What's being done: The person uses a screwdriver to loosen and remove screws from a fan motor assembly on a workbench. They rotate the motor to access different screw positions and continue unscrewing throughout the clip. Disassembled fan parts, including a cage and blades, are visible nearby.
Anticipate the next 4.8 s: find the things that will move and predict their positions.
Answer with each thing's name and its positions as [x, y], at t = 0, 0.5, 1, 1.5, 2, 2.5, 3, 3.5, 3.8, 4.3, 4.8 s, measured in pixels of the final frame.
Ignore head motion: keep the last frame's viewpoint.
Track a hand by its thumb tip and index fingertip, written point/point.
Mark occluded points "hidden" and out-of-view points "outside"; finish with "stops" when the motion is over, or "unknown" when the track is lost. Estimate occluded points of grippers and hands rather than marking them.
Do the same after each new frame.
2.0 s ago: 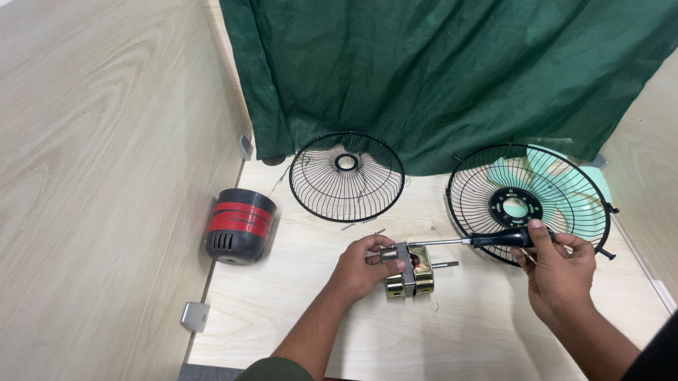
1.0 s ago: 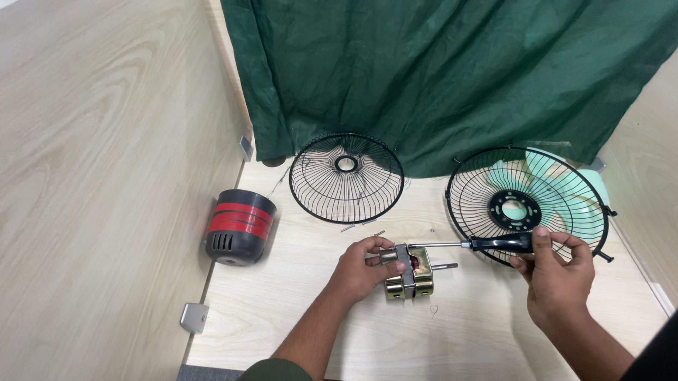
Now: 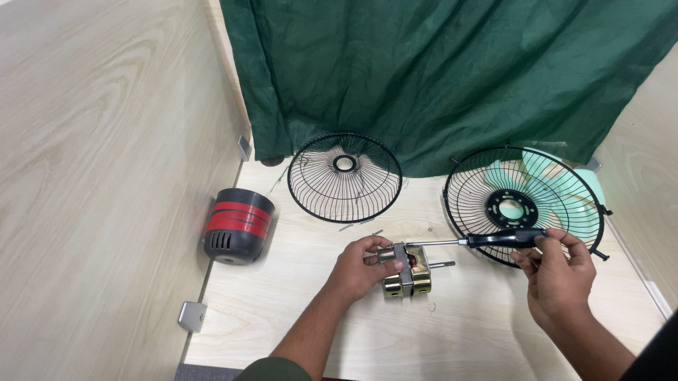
right hand: [542, 239]/[549, 232] [538, 226]/[554, 239] [544, 236]/[539, 235] [547, 219]/[539, 228] [540, 226]/[526, 248] [535, 212]/[529, 226] [528, 226]/[547, 234] [535, 228]/[529, 227] [531, 225]/[527, 238] [529, 226]/[521, 227] [531, 212]/[517, 235]

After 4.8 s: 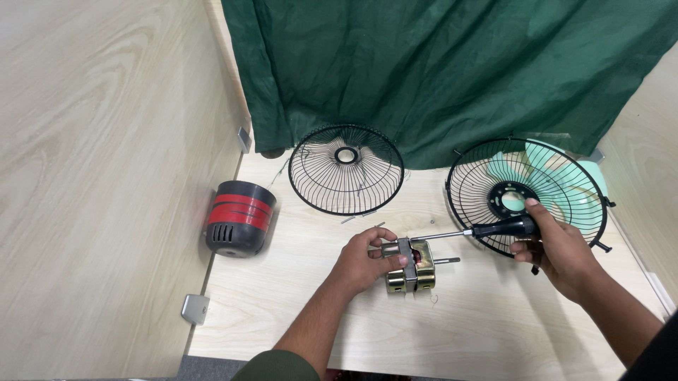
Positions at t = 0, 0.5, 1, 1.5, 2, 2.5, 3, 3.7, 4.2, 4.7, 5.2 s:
right hand: [535, 205]/[520, 228] [519, 201]/[536, 202] [529, 208]/[527, 223] [541, 215]/[529, 209] [527, 205]/[522, 220] [531, 194]/[533, 205] [524, 203]/[528, 215] [538, 217]/[527, 209] [525, 201]/[521, 218] [528, 197]/[525, 211] [526, 211]/[519, 223]

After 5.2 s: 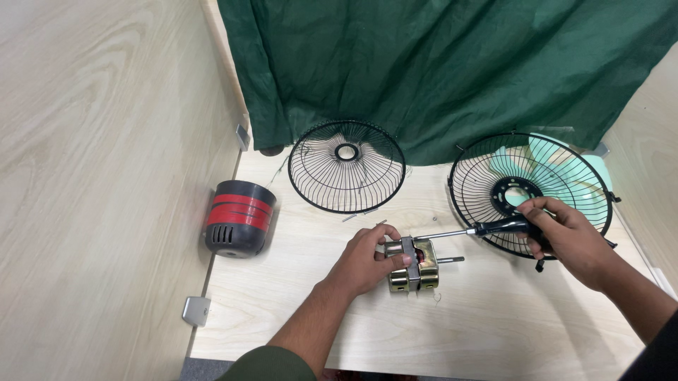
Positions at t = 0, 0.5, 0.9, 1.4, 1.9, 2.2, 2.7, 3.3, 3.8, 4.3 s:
right hand: [529, 207]/[522, 219] [537, 210]/[525, 219] [518, 212]/[523, 236] [527, 211]/[520, 212] [523, 227]/[523, 219] [521, 211]/[535, 238] [529, 217]/[523, 210] [519, 212]/[526, 226] [518, 205]/[531, 227] [518, 216]/[517, 215]

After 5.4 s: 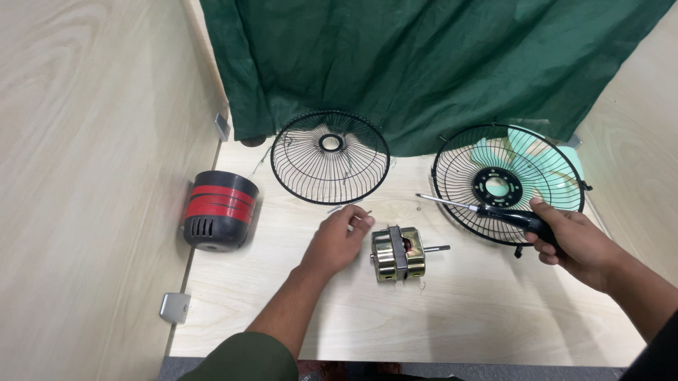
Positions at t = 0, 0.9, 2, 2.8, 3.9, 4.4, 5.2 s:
black-handled screwdriver: [490, 213] [510, 215] [467, 217] [464, 215] [441, 207] [425, 205] [405, 217]
long thin screw: [335, 210] [364, 202] hidden hidden hidden hidden hidden
left hand: [373, 224]/[364, 220] [360, 206]/[358, 208] [406, 298]/[395, 226] [404, 252]/[381, 226] [410, 233]/[386, 238] [402, 245]/[380, 232] [402, 245]/[381, 240]
right hand: [532, 198]/[526, 233] [481, 241]/[494, 254] [448, 241]/[443, 245] [447, 238]/[441, 244] [431, 232]/[436, 243] [420, 228]/[432, 235] [416, 236]/[425, 231]

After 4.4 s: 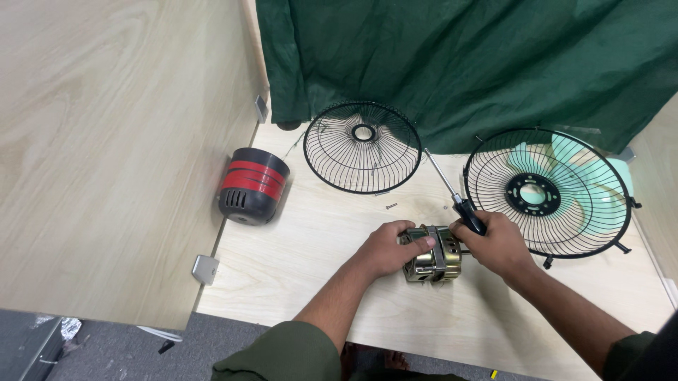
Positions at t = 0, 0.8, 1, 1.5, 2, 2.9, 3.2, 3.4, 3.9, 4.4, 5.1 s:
black-handled screwdriver: [461, 204] [440, 214] [436, 225] [461, 209] [448, 213] [493, 241] [499, 251] [509, 255] [538, 255] [515, 250] [512, 237]
metal fan motor: [431, 254] [429, 255] [429, 257] [430, 253] [430, 256] [443, 241] [443, 241] [443, 241] [443, 241] [443, 241] [437, 248]
left hand: [434, 241]/[410, 227] [434, 241]/[411, 235] [434, 245]/[416, 241] [435, 239]/[410, 228] [435, 242]/[412, 233] [429, 212]/[437, 205] [420, 223]/[425, 218] [423, 217]/[424, 215] [421, 208]/[417, 203] [420, 225]/[409, 222] [420, 226]/[409, 223]
right hand: [454, 227]/[464, 236] [449, 234]/[458, 231] [453, 244]/[459, 238] [463, 238]/[458, 228] [451, 242]/[441, 232] [485, 261]/[481, 257] [490, 271]/[485, 268] [499, 271]/[496, 273] [549, 286]/[552, 266] [537, 273]/[529, 252] [536, 252]/[525, 234]

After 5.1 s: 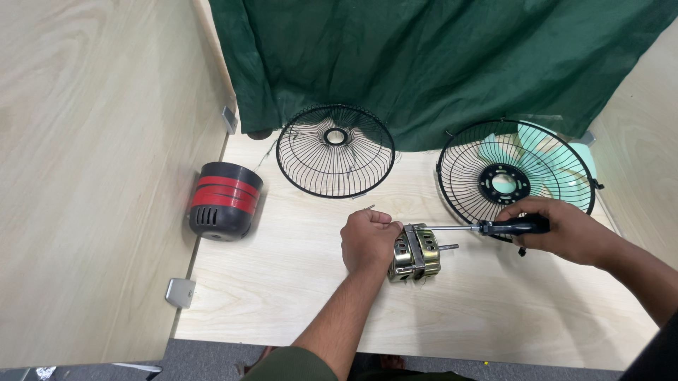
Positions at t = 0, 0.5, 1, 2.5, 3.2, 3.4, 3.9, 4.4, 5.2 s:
black-handled screwdriver: [488, 228] [485, 226] [483, 226] [481, 243] [478, 229] [476, 227] [476, 228] [478, 224] [478, 230]
left hand: [398, 227]/[388, 225] [397, 226]/[388, 226] [393, 232]/[385, 226] [385, 226]/[381, 222] [384, 226]/[377, 216] [384, 227]/[378, 216] stops
right hand: [512, 240]/[501, 224] [512, 241]/[500, 221] [507, 240]/[494, 221] [502, 256]/[504, 246] [524, 230]/[506, 222] [520, 227]/[509, 214] [527, 223]/[514, 218] [538, 207]/[536, 234] [531, 218]/[528, 242]

